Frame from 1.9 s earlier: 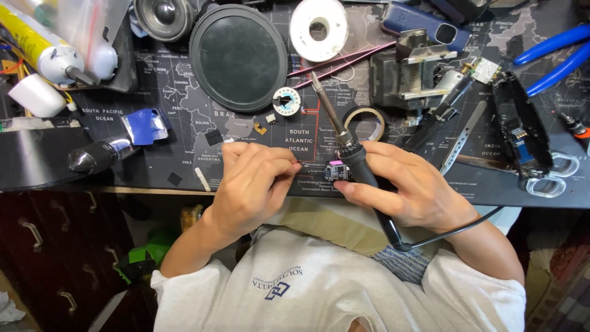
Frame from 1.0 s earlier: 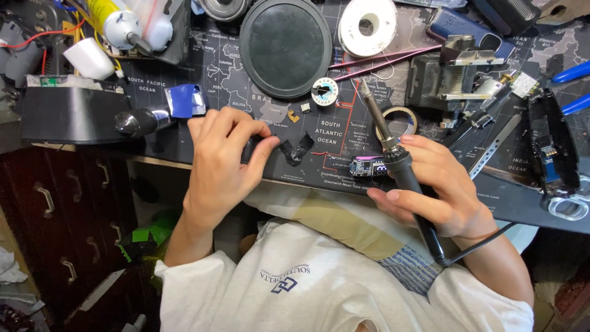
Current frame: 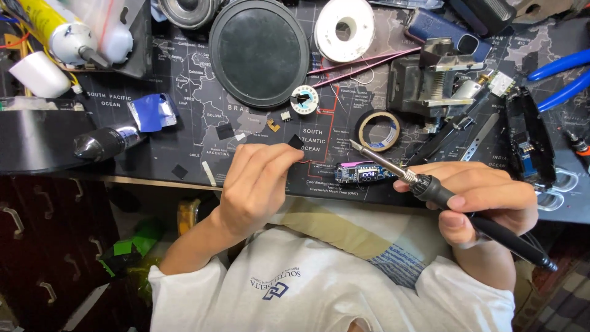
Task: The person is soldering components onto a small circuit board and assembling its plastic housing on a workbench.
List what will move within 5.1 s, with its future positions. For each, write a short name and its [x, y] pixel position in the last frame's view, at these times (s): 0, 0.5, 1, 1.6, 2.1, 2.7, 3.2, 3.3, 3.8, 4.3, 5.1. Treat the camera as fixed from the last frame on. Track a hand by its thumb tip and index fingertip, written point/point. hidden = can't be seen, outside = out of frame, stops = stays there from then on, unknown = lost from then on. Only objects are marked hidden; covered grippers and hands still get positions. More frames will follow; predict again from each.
black soldering iron: [442, 197] [439, 207] [434, 205] stops
left hand: [283, 154]/[297, 154] [326, 173]/[326, 162] [330, 165]/[326, 166] stops
right hand: [453, 221]/[464, 204] [437, 212]/[442, 204] [431, 211]/[435, 204] [426, 209]/[430, 204] [426, 210]/[429, 205] [425, 210]/[428, 205] [424, 208]/[428, 205] [424, 207]/[428, 205] [425, 206]/[429, 204] [424, 205]/[431, 203] [429, 203]/[434, 202]

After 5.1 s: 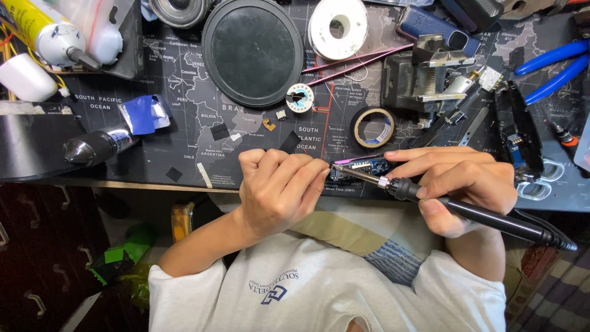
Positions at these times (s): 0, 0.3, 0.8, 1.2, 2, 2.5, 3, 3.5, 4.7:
black soldering iron: [430, 198] [427, 198] [443, 190] [399, 217] [416, 293] [429, 310] [444, 300] [464, 323] [539, 275]
short thin wire: hidden hidden hidden [360, 233] [388, 311] [387, 321] [407, 314] hidden hidden
left hand: [324, 164]/[322, 168] [325, 166]/[322, 167] [322, 175]/[320, 177] [354, 237]/[352, 233] [381, 316]/[385, 316] [390, 328]/[390, 312] [411, 321]/[409, 310] [413, 320]/[427, 331] [267, 244]/[260, 242]
right hand: [426, 197]/[431, 196] [422, 198]/[427, 196] [448, 202]/[441, 195] [361, 242]/[369, 229] [395, 298]/[391, 290] [406, 314]/[396, 312] [403, 313]/[405, 298] outside/[423, 317] [542, 282]/[529, 260]

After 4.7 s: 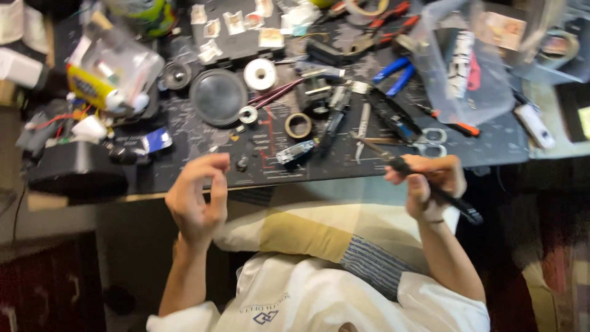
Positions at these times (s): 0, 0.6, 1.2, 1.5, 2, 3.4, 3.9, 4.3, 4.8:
black soldering iron: [417, 177] [387, 162] [372, 190] [370, 189] [358, 196] [353, 181] [353, 196] stops
left hand: [224, 170]/[223, 178] [278, 167]/[271, 166] [302, 178]/[298, 179] [292, 175]/[294, 180] [285, 180]/[288, 184] [280, 184]/[280, 187] stops
right hand: [414, 176]/[413, 173] [388, 166]/[394, 160] [366, 187]/[371, 190] [364, 186]/[367, 190] [352, 193]/[353, 204] [352, 185]/[341, 189] [352, 199]/[354, 194] stops

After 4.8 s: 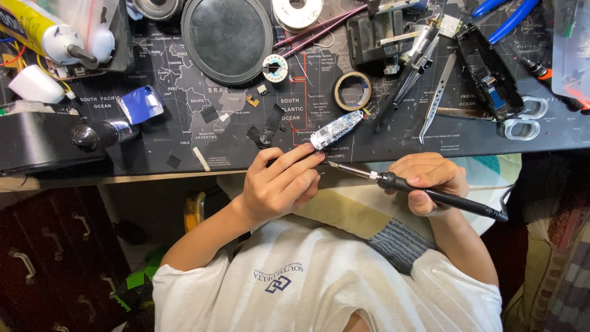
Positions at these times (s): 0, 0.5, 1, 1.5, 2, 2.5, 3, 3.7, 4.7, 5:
black soldering iron: [411, 186] [431, 183] [428, 129] [388, 92] [382, 93] [376, 91] [397, 102] [371, 138] [407, 131] [362, 136]
small blue circuit board with pink battery: [336, 130] [336, 130] [337, 129] [337, 129] [337, 129] [337, 129] [337, 129] [344, 138] [356, 139] [342, 143]
left hand: [316, 173]/[316, 176] [314, 179]/[314, 176] [297, 137]/[294, 136] [291, 120]/[292, 126] [287, 123]/[293, 126] [286, 123]/[293, 125] [287, 125]/[290, 125] [313, 142]/[310, 149] [336, 130]/[332, 140] [334, 131]/[336, 136]
right hand: [412, 192]/[409, 183] [439, 189]/[436, 178] [435, 135]/[428, 123] [399, 77]/[401, 93] [394, 77]/[397, 98] [384, 75]/[387, 97] [417, 123]/[403, 116] [356, 143]/[357, 157] [377, 150]/[386, 149] [350, 150]/[355, 154]

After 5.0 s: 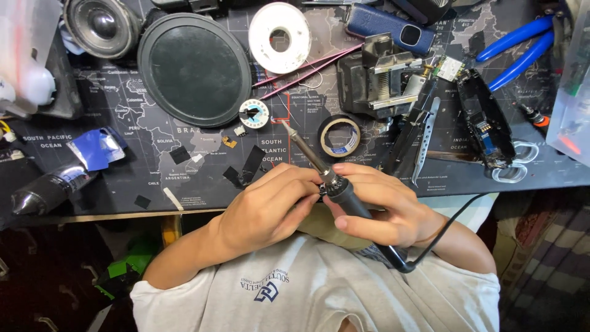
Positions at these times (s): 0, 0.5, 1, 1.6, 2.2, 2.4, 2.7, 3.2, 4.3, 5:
black soldering iron: [346, 197] [358, 207] [370, 207] [435, 200] [426, 215] [424, 216] [423, 216] [412, 217] [404, 218] [403, 218]
small blue circuit board with pink battery: [324, 190] [327, 188] [333, 189] [345, 185] stops
left hand: [316, 191]/[319, 195] [315, 198]/[314, 196] [311, 196]/[311, 202] [308, 197]/[307, 200] stops
right hand: [332, 206]/[337, 224] [349, 227]/[342, 201] [360, 234]/[358, 204] [437, 211]/[473, 197] [453, 233]/[448, 214] [451, 232]/[445, 216] [451, 232]/[445, 216] [431, 230]/[428, 217] [419, 234]/[420, 219] [416, 232]/[418, 219]

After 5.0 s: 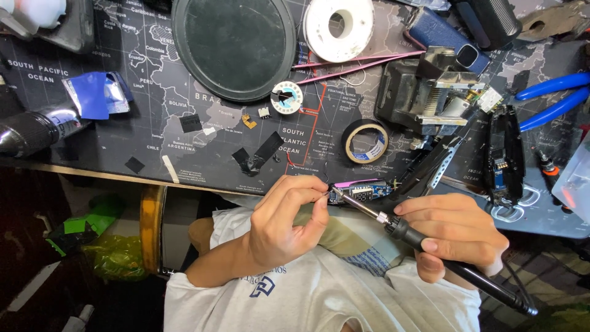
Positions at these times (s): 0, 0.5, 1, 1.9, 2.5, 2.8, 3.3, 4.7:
black soldering iron: [419, 241] [420, 240] [443, 236] [444, 230] [436, 218] stops
right hand: [432, 258]/[435, 245] [434, 254]/[438, 245] [460, 259]/[457, 243] [453, 240]/[442, 230] [442, 223]/[432, 216] [440, 223]/[430, 216] [439, 221]/[431, 215] [435, 215]/[428, 214]

